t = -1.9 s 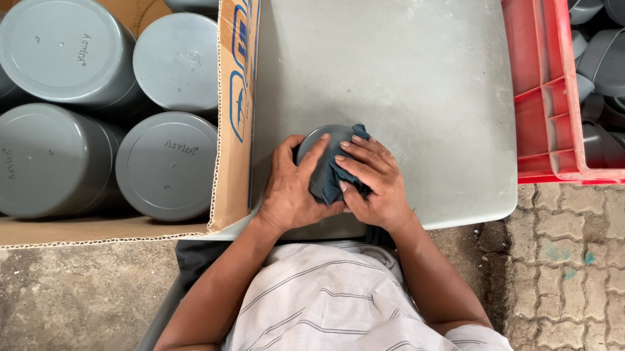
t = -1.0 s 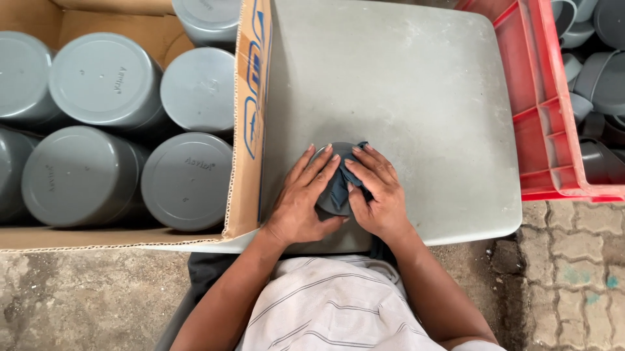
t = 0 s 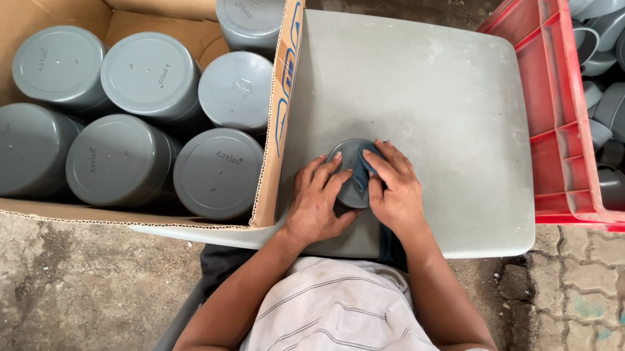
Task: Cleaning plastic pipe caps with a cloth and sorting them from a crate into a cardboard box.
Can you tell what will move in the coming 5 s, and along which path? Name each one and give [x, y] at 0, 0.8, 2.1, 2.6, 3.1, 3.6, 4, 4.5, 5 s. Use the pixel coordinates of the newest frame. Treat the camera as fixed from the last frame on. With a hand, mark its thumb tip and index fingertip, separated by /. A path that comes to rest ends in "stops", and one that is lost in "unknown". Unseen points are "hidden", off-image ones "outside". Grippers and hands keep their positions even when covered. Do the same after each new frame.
dark blue cloth: [367, 173] [378, 173] [383, 184] [373, 177] [378, 176] [381, 177] [365, 188] [375, 175] [376, 168]
right hand: [377, 172]/[365, 153] [357, 190]/[357, 176] [358, 209]/[352, 196] [351, 197]/[361, 167] [371, 169]/[366, 154] [371, 174]/[367, 159] [356, 207]/[354, 186] [363, 187]/[361, 169] [367, 171]/[367, 152]

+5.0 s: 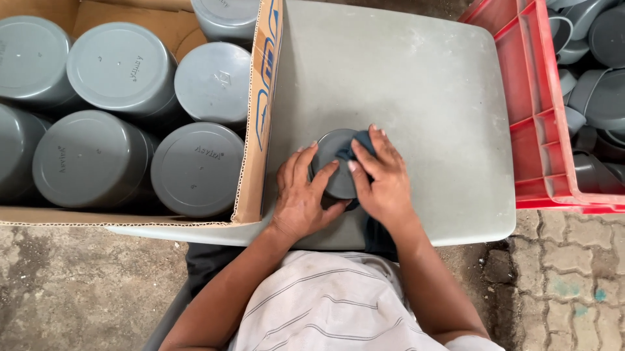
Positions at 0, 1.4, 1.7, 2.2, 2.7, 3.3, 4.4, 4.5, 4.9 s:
dark blue cloth: [360, 159] [359, 171] [359, 170] [358, 170] [359, 170] [369, 169] [363, 170] [361, 169] [343, 177]
left hand: [345, 201]/[334, 162] [342, 207]/[341, 167] [340, 202]/[339, 165] [340, 202]/[340, 165] [340, 203]/[340, 165] [345, 207]/[343, 179] [345, 207]/[335, 168] [343, 206]/[336, 164] [341, 201]/[333, 157]
right hand: [352, 162]/[351, 144] [351, 178]/[352, 157] [347, 171]/[348, 150] [346, 173]/[349, 152] [347, 172]/[350, 151] [376, 172]/[370, 144] [358, 170]/[355, 152] [355, 171]/[365, 147] [340, 186]/[339, 172]

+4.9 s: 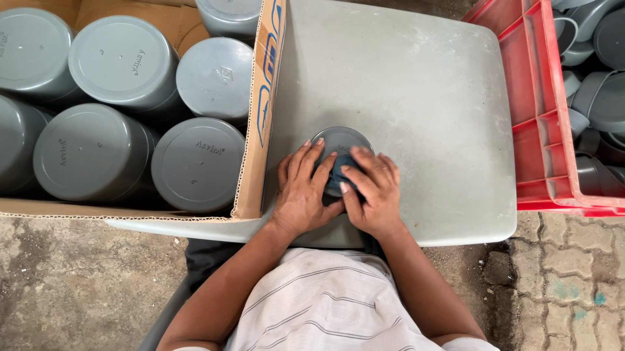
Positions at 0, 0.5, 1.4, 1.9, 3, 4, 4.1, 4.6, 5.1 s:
dark blue cloth: [345, 174] [346, 173] [365, 164] [357, 166] [350, 170] [347, 177] [342, 185] [347, 179] [371, 170]
right hand: [342, 183]/[341, 168] [339, 185]/[343, 165] [363, 163]/[368, 146] [354, 170]/[358, 150] [348, 176]/[350, 159] [342, 181]/[344, 170] [332, 194]/[336, 178] [334, 189]/[342, 168] [362, 162]/[368, 148]

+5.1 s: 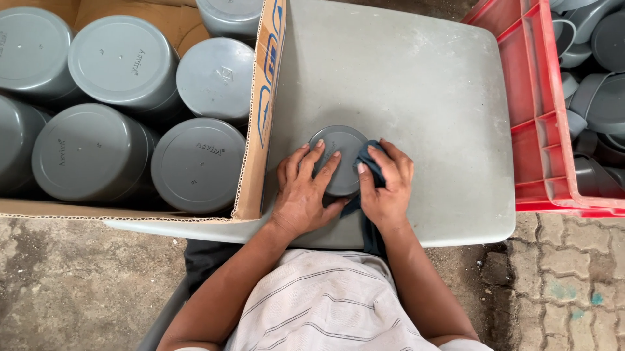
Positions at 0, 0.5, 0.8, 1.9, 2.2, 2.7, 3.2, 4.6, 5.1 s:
dark blue cloth: [370, 172] [368, 171] [343, 179] [343, 179] [372, 168] [369, 170] [352, 176] [360, 171] [361, 170]
left hand: [343, 202]/[338, 155] [342, 204]/[340, 156] [338, 197]/[334, 155] [338, 196]/[334, 154] [344, 199]/[336, 157] [348, 206]/[341, 167] [341, 203]/[339, 156] stops
right hand: [362, 163]/[368, 150] [362, 168]/[363, 151] [337, 187]/[332, 171] [336, 191]/[332, 176] [368, 164]/[370, 147] [363, 166]/[362, 149] [344, 179]/[341, 164] [351, 174]/[356, 154] [358, 172]/[358, 152]

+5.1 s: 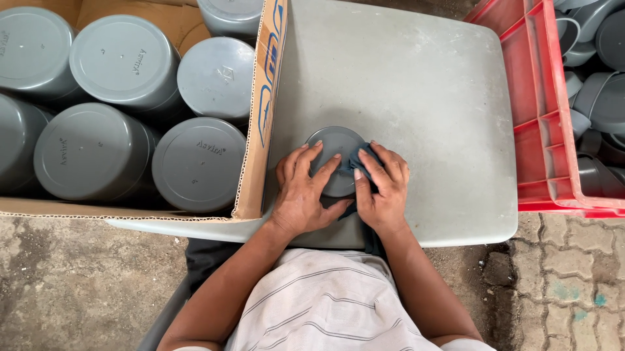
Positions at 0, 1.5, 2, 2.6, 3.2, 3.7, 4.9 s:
dark blue cloth: [362, 169] [361, 172] [361, 173] [361, 173] [357, 160] [354, 151] [350, 169]
right hand: [359, 171]/[359, 151] [355, 171]/[357, 152] [355, 170]/[357, 152] [355, 170]/[356, 153] [351, 170]/[354, 145] [347, 156]/[349, 129] [321, 203]/[356, 151]

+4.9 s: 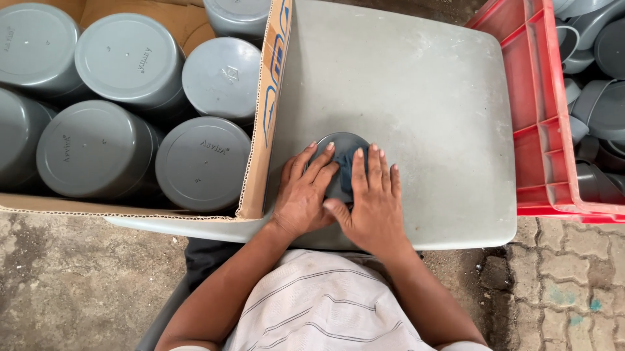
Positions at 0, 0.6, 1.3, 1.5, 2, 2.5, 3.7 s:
gray plastic pipe cap: [342, 167] [336, 166] [337, 163] [337, 161] [334, 177] [340, 173] [344, 183]
dark blue cloth: [352, 171] [352, 158] [358, 165] [342, 185] [364, 175] [376, 164] [372, 186]
right hand: [323, 204]/[358, 153] [328, 178]/[360, 133] [352, 175]/[370, 140] [337, 201]/[347, 169] [371, 190]/[380, 156] [390, 157]/[388, 135] [388, 165]/[377, 148]

